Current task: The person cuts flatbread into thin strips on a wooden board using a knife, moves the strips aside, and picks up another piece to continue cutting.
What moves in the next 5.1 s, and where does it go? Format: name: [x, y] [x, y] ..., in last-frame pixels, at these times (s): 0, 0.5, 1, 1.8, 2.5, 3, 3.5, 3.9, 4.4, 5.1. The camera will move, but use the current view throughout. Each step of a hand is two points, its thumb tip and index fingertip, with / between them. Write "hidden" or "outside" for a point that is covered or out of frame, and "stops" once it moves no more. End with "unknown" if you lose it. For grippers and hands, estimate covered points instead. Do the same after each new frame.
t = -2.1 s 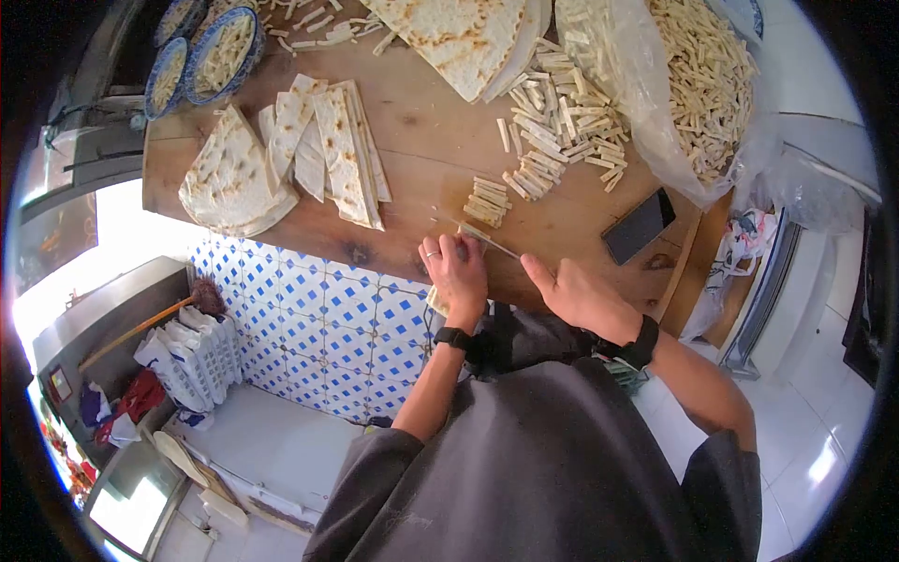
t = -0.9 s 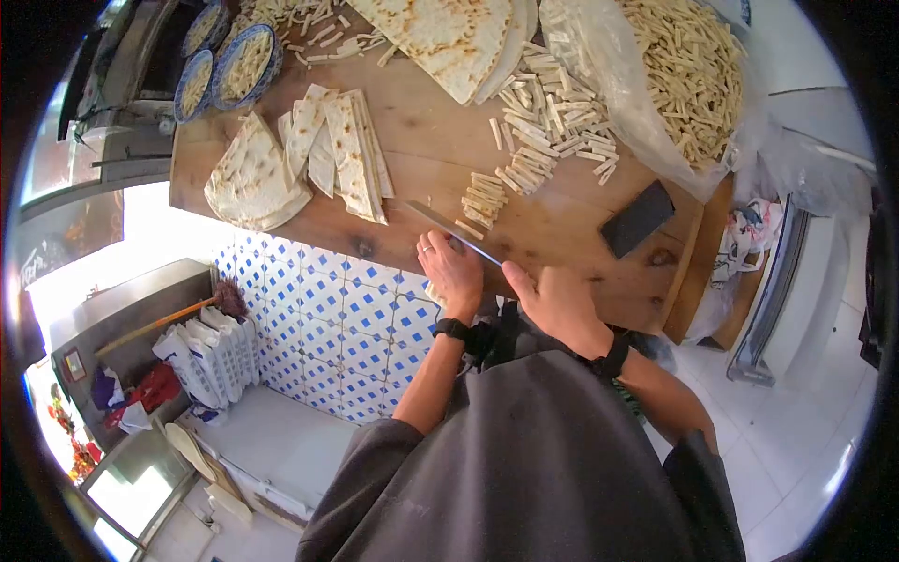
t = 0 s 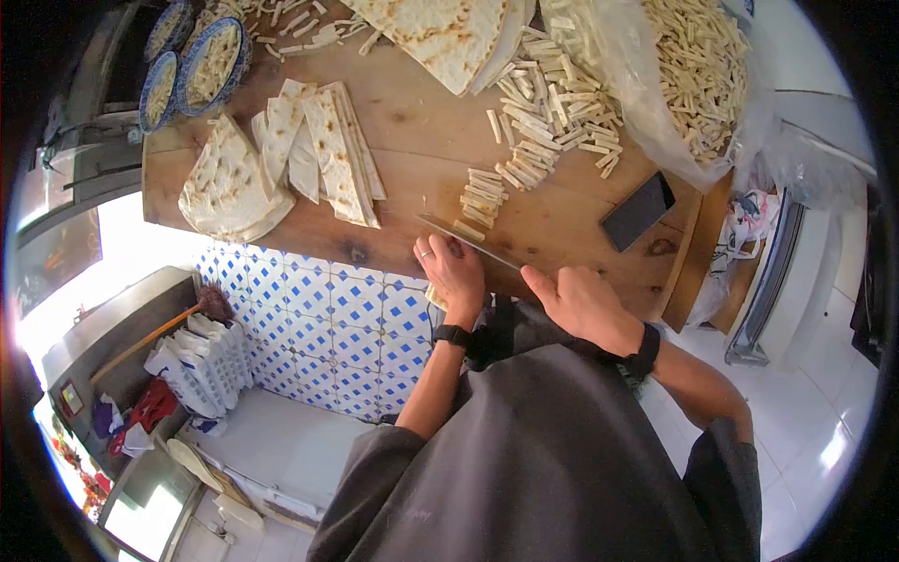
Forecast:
kitchen knife: [478, 246] [454, 229] [455, 226] [480, 258] [470, 241] [456, 232] [476, 263] [479, 265] [463, 249] [476, 259]
narrow stack of flatbread: [440, 285] [438, 280] [447, 272] [442, 290] [439, 280] [447, 278] [444, 279] [441, 290] [447, 267] [452, 270]
right hand: [528, 272]/[569, 303] [496, 252]/[536, 282] [492, 244]/[524, 271] [527, 284]/[561, 305] [499, 255]/[541, 287] [489, 253]/[522, 276] [523, 294]/[556, 315] [526, 292]/[561, 315] [494, 264]/[538, 296] [515, 288]/[542, 311]

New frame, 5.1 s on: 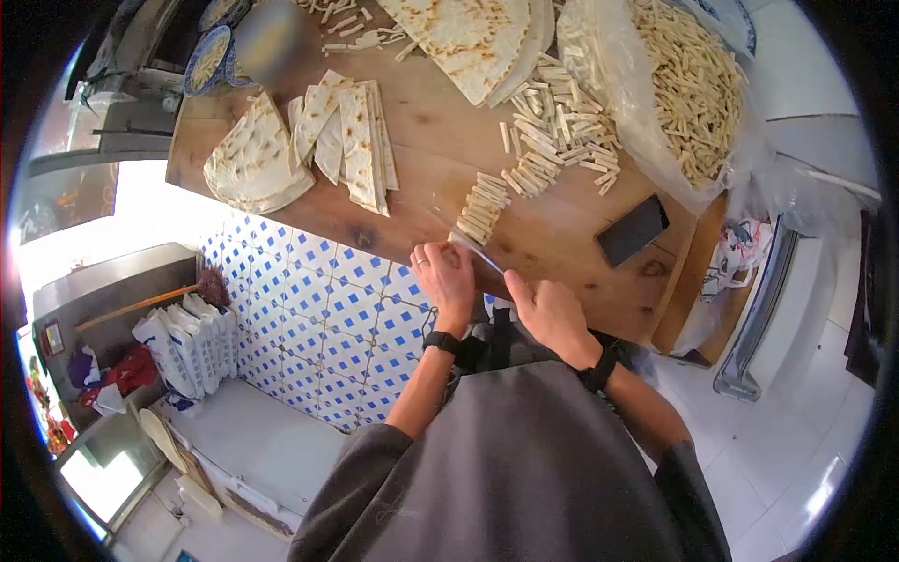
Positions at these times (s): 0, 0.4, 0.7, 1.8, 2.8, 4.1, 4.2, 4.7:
kitchen knife: [475, 249] [468, 262] [471, 259] [462, 229] [496, 225] [488, 229] [489, 229] [483, 222]
narrow stack of flatbread: [451, 261] [447, 273] [447, 271] [456, 259] [469, 222] [459, 229] stops
left hand: [458, 245]/[448, 250] [457, 250]/[445, 250] [456, 250]/[442, 247] [466, 268]/[450, 247] [471, 225]/[460, 209] [465, 216]/[453, 215] stops
right hand: [508, 276]/[533, 310] [512, 292]/[544, 323] [513, 288]/[548, 320] [493, 258]/[524, 275] [510, 255]/[535, 276] [529, 269]/[555, 304] [531, 269]/[558, 305] [526, 253]/[559, 295]

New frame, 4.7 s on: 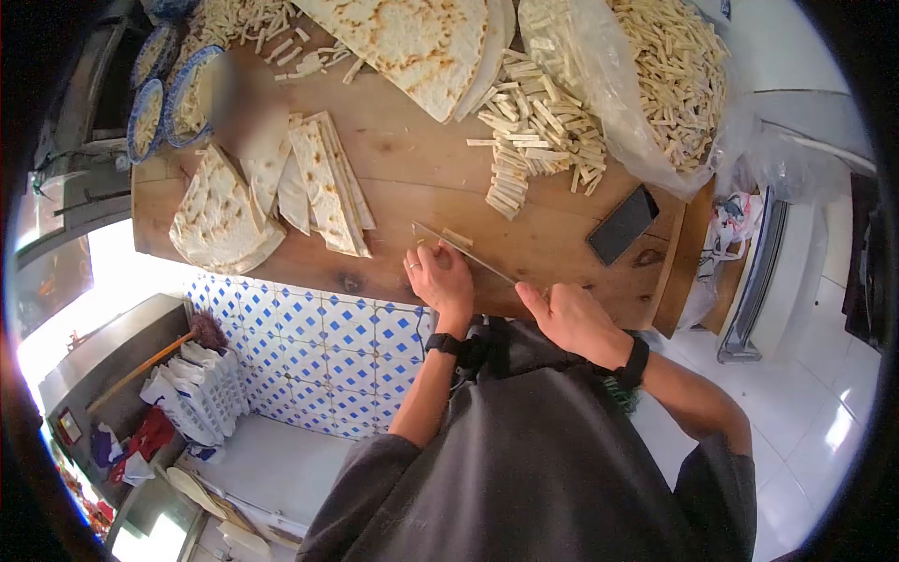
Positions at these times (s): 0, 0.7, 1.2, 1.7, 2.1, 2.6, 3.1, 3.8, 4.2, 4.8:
kitchen knife: [472, 257] [428, 228] [467, 266] [476, 263] [422, 237] [452, 243] [461, 272] [455, 262] [426, 246] [505, 242]
small bunch of cut flatbread strips: [457, 237] [457, 237] [457, 237] [457, 237] [457, 237] [457, 237] [457, 237] [457, 237] [457, 237] [481, 204]
right hand: [522, 288]/[560, 317] [477, 259]/[506, 282] [520, 302]/[553, 320] [524, 288]/[562, 312] [470, 266]/[514, 288] [495, 276]/[523, 294] [513, 307]/[548, 322] [501, 288]/[547, 313] [470, 276]/[513, 297] [547, 275]/[562, 295]

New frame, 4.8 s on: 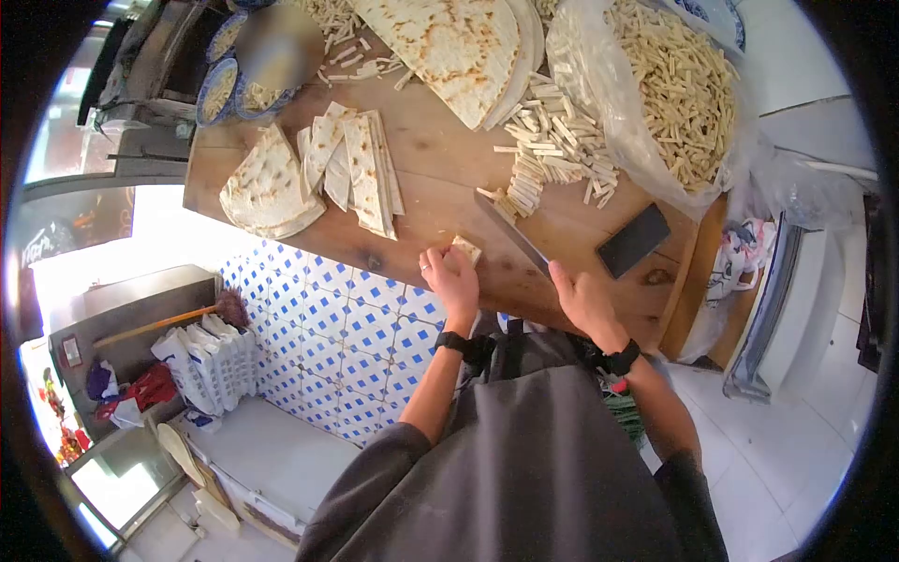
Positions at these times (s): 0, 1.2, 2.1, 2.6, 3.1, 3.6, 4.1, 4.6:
kitchen knife: [515, 236] [500, 256] [481, 234] [483, 258] [492, 259] [454, 239] [487, 249] [483, 270]
left hand: [454, 249]/[447, 253] [472, 247]/[465, 249] [469, 248]/[463, 250] [469, 253]/[462, 253] [468, 252]/[462, 255] [468, 256]/[461, 256] stops
right hand: [550, 268]/[566, 297] [537, 285]/[572, 316] [511, 262]/[542, 290] [532, 292]/[557, 319] [526, 284]/[562, 318] [483, 267]/[523, 296] [520, 278]/[541, 307] [525, 303]/[556, 332]

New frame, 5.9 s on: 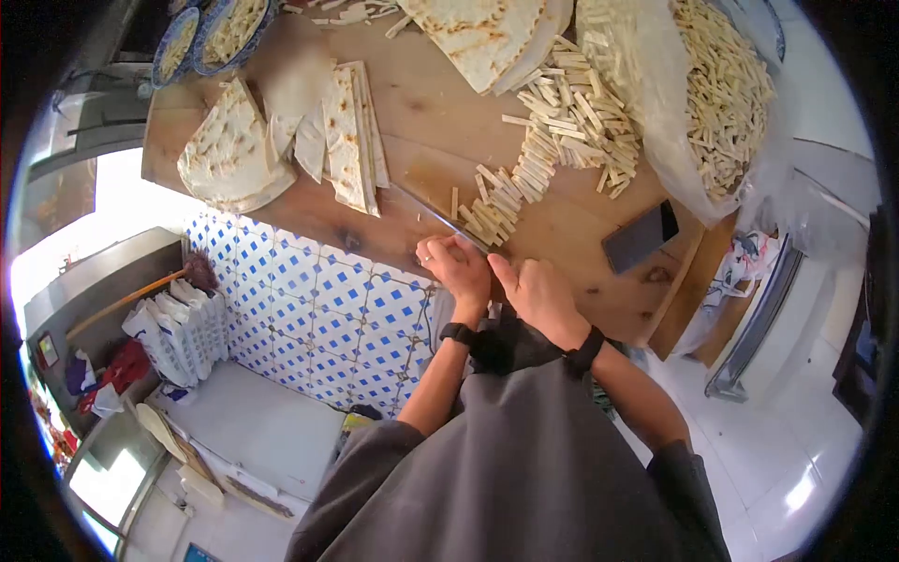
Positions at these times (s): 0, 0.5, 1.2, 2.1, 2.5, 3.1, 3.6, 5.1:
kitchen knife: [445, 219] [509, 253] [477, 269] [456, 242] [434, 223] [500, 255] [468, 275] [453, 250]
right hand: [491, 262]/[523, 284] [546, 288]/[567, 312] [530, 314]/[552, 333] [498, 285]/[536, 318] [474, 264]/[509, 288] [533, 285]/[554, 309] [521, 317]/[546, 333] [498, 292]/[536, 326]

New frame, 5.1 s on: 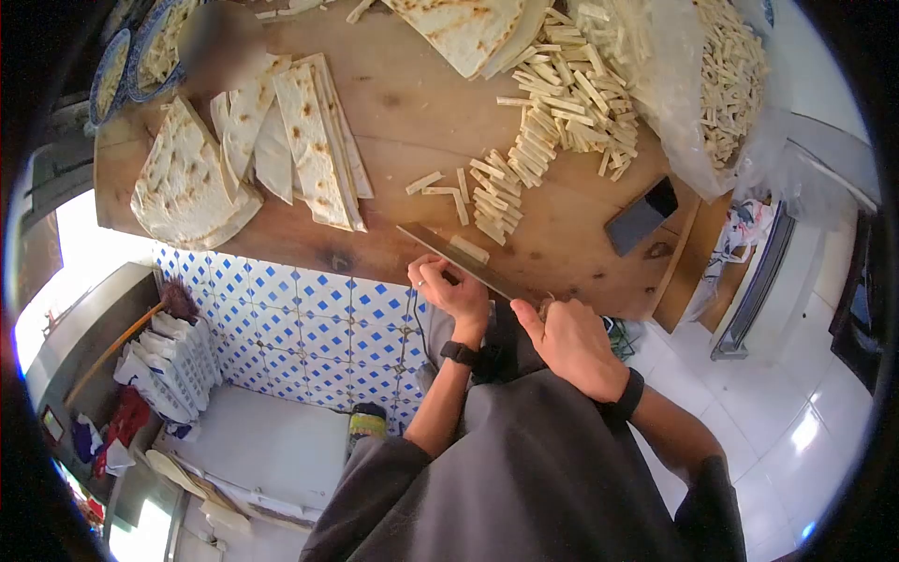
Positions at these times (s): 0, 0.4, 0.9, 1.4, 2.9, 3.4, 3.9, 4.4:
kitchen knife: [458, 261] [425, 238] [490, 255] [525, 282] [509, 276] [480, 259] [452, 246] [531, 243]
narrow stack of flatbread: [455, 271] [455, 273] [468, 261] [479, 255] [477, 268] [475, 268] [473, 271] [488, 261]
left hand: [449, 261]/[447, 266] [449, 263]/[445, 269] [450, 256]/[445, 268] [469, 246]/[463, 253] [470, 255]/[470, 264] stops
right hand: [516, 304]/[555, 329] [474, 281]/[515, 298] [540, 287]/[552, 305] [570, 316]/[581, 325] [565, 310]/[597, 332] [539, 293]/[577, 317] [501, 280]/[536, 297] [575, 287]/[576, 298]

